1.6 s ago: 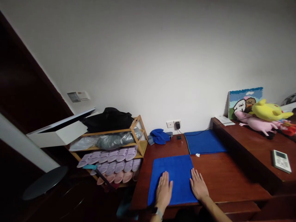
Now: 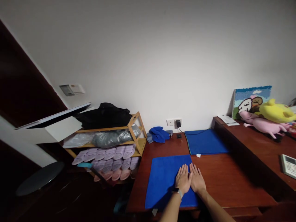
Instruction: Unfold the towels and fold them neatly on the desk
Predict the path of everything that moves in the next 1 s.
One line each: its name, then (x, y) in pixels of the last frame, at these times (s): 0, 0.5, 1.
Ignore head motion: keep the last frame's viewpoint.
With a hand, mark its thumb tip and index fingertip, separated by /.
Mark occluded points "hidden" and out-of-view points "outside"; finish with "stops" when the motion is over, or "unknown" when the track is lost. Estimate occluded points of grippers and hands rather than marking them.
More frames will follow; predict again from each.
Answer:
left hand: (190, 173)/(188, 165) (161, 173)/(157, 166) (159, 174)/(155, 166)
right hand: (191, 174)/(189, 165) (189, 173)/(190, 165) (187, 162)/(187, 156)

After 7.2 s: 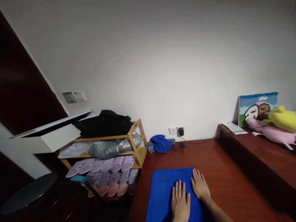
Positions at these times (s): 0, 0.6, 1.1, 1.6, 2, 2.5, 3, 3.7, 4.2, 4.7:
left hand: (188, 194)/(185, 181) (167, 177)/(163, 170) (162, 176)/(160, 169) (191, 181)/(188, 172) (161, 189)/(157, 179) (171, 189)/(168, 178) (168, 207)/(164, 193) (162, 206)/(159, 193) (189, 216)/(186, 199) (147, 214)/(146, 201)
right hand: (192, 178)/(192, 170) (193, 178)/(193, 170) (193, 178)/(193, 169) (193, 179)/(193, 170) (193, 178)/(193, 169) (197, 198)/(198, 186) (198, 200)/(198, 187) (202, 220)/(200, 204) (201, 220)/(198, 205) unknown

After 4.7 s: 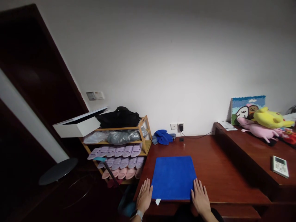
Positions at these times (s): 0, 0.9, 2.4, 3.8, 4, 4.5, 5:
blue towel: (174, 177) (201, 162) (205, 144) stops
blue towel: (163, 137) (163, 137) (163, 137) (177, 170) (180, 173) (187, 189) (185, 213)
left hand: (151, 186)/(151, 179) (149, 176)/(149, 171) (148, 177)/(148, 172) (161, 176)/(164, 174) (187, 185)/(188, 175) (193, 195)/(192, 193) (131, 167)/(129, 170)

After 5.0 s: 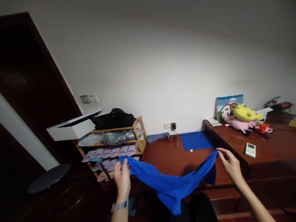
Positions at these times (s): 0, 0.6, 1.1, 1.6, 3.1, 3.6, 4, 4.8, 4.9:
blue towel: (172, 187) (178, 171) (186, 183) (182, 166) (179, 164) stops
left hand: (127, 158)/(125, 162) (119, 161)/(112, 163) (127, 161)/(123, 165) unknown
right hand: (219, 152)/(217, 150) (239, 150)/(238, 149) (241, 152)/(241, 152) (210, 146)/(210, 149) (204, 158)/(204, 154) (211, 158)/(211, 154) (189, 154)/(190, 150) (194, 159)/(194, 155) (202, 157)/(202, 153)

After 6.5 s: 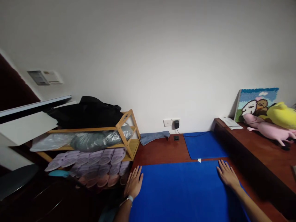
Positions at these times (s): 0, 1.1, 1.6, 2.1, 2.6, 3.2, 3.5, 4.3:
right hand: (217, 169)/(218, 162) (169, 175)/(172, 165) (220, 169)/(222, 162) (198, 170)/(199, 161) (162, 175)/(166, 165) (222, 169)/(222, 162) (219, 168)/(220, 160) (196, 173)/(197, 164)

